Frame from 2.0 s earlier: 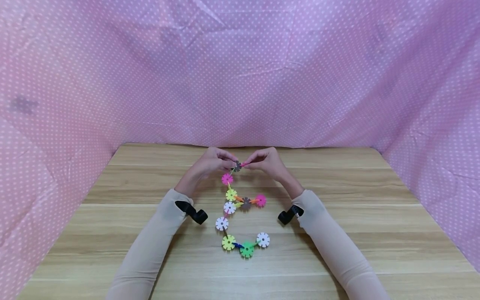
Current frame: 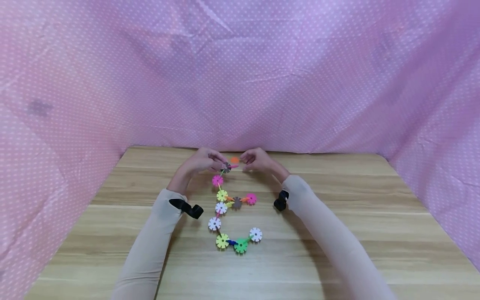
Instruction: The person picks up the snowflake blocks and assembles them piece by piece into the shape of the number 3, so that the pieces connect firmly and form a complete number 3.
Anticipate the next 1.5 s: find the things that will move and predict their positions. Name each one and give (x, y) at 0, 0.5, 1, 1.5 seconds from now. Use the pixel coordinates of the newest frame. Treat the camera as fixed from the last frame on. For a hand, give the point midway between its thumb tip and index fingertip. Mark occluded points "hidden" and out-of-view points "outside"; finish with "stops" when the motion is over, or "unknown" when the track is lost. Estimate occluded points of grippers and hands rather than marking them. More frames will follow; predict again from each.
orange snowflake block: (235, 160) (235, 161) (241, 168) (253, 175)
right hand: (240, 165) (233, 162) (239, 171) (252, 175)

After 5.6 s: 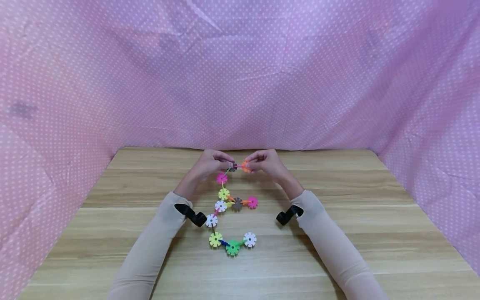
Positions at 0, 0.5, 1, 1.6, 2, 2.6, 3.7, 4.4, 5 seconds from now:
multicolored snowflake block assembly: (223, 195) (225, 195) (223, 196) (230, 190) (235, 184) (239, 184) (243, 183) (245, 186) (245, 187)
orange snowflake block: (246, 167) (246, 165) (245, 166) (254, 163) (260, 160) (264, 161) (278, 179) (279, 194) (278, 197)
left hand: (230, 164) (231, 163) (229, 164) (224, 164) (219, 182) (218, 203) (217, 187) (218, 185) (218, 183)
right hand: (244, 164) (245, 163) (243, 164) (252, 160) (258, 157) (263, 158) (280, 180) (280, 196) (281, 198)

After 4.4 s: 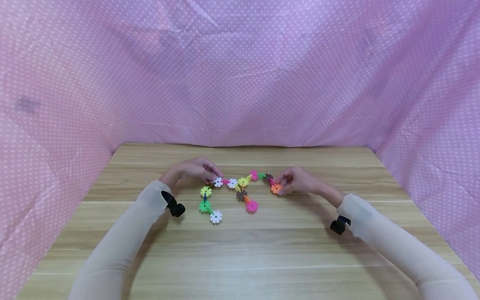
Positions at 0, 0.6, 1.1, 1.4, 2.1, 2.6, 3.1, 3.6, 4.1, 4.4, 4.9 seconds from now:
multicolored snowflake block assembly: (243, 182) (243, 182) (243, 182) (243, 182) (247, 182) (252, 184) (255, 186) (256, 187) stops
orange snowflake block: (276, 189) (276, 192) (276, 193) (276, 192) (278, 198) (279, 205) (278, 213) (278, 214) (278, 213) (278, 214) (271, 221)
left hand: (217, 180) (216, 178) (199, 189) (199, 195) (203, 188) (209, 179) (215, 173) (211, 174) (203, 185) (206, 183) (212, 175)
right hand: (278, 191) (278, 193) (276, 180) (272, 180) (273, 187) (278, 194) (280, 201) (282, 192) (271, 186) (271, 188) (273, 196)

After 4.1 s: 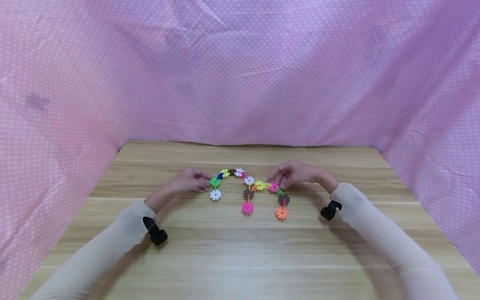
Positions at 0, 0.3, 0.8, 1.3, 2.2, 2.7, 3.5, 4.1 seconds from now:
multicolored snowflake block assembly: (259, 185) (260, 186) (263, 187) (264, 192) (261, 194) stops
orange snowflake block: (281, 212) (282, 213) (275, 220) (262, 229) (252, 231) (245, 229) (240, 225) (240, 225)
left hand: (207, 183) (211, 181) (216, 173) (226, 166) (221, 176) (224, 173) (226, 169) (226, 169)
right hand: (275, 185) (275, 187) (277, 195) (276, 206) (271, 211) (267, 214) stops

